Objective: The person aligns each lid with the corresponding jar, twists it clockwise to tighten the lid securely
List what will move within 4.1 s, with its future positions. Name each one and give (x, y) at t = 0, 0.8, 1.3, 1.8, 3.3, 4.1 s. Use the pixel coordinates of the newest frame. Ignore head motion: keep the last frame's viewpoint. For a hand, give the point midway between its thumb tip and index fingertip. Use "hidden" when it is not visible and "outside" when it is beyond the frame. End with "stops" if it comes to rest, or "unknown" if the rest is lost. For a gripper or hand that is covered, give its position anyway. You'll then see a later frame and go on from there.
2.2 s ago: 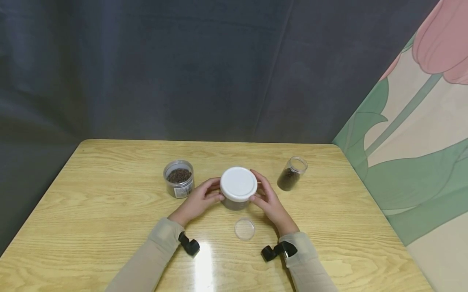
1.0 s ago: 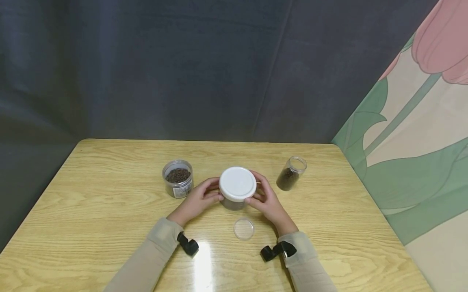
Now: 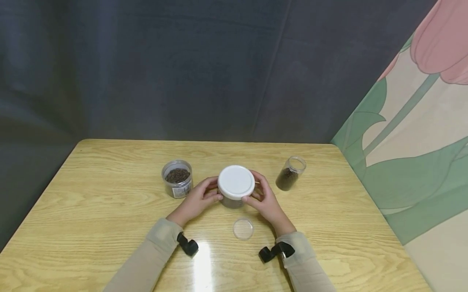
white round lid: (236, 181) (233, 176) (231, 173) stops
wide clear jar with dark contents: (233, 202) (231, 196) stops
left hand: (227, 186) (224, 180) (222, 179) (222, 178) (251, 181) (267, 215)
right hand: (250, 183) (249, 182) (245, 180) (246, 181) (311, 155) (306, 165)

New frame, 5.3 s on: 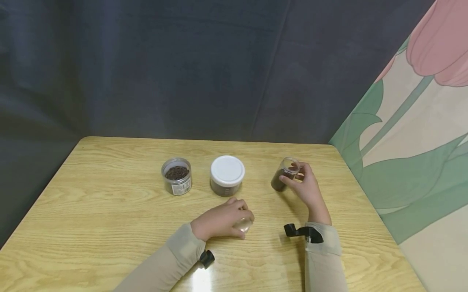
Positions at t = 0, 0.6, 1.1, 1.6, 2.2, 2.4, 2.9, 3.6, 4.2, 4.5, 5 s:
small translucent lid: (244, 223) (243, 213) (243, 199) (243, 189) (242, 185) (243, 187) (247, 192) stops
slim clear jar with dark contents: (284, 175) (275, 182) (267, 188) (257, 196) (248, 203) (245, 205) (243, 207) stops
left hand: (255, 230) (257, 213) (254, 199) (252, 189) (247, 187) (248, 190) stops
right hand: (292, 170) (285, 180) (275, 188) (265, 195) (257, 202) (254, 203) stops

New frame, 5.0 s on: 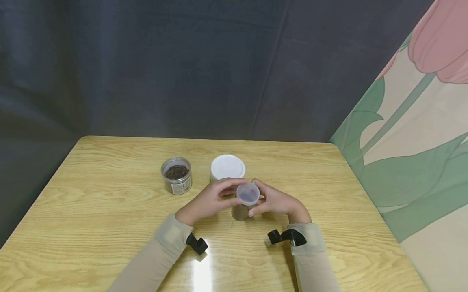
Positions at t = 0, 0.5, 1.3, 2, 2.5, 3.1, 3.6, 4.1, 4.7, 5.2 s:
left hand: (251, 192) (249, 194) (248, 188) (251, 192) (248, 189) (249, 190) (245, 184) (251, 194) (247, 189) (251, 194)

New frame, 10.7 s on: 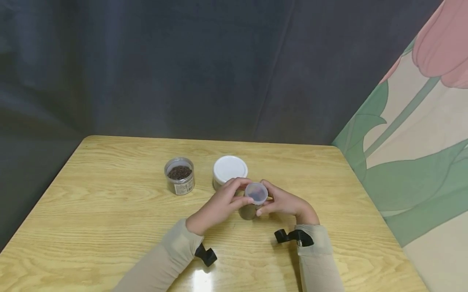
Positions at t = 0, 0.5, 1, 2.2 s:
small translucent lid: (256, 193) (262, 187) (266, 180) (270, 162)
slim clear jar with dark contents: (250, 208) (256, 202) (259, 194) (265, 176)
left hand: (259, 191) (265, 184) (268, 176) (269, 161)
right hand: (260, 202) (265, 196) (269, 188) (272, 172)

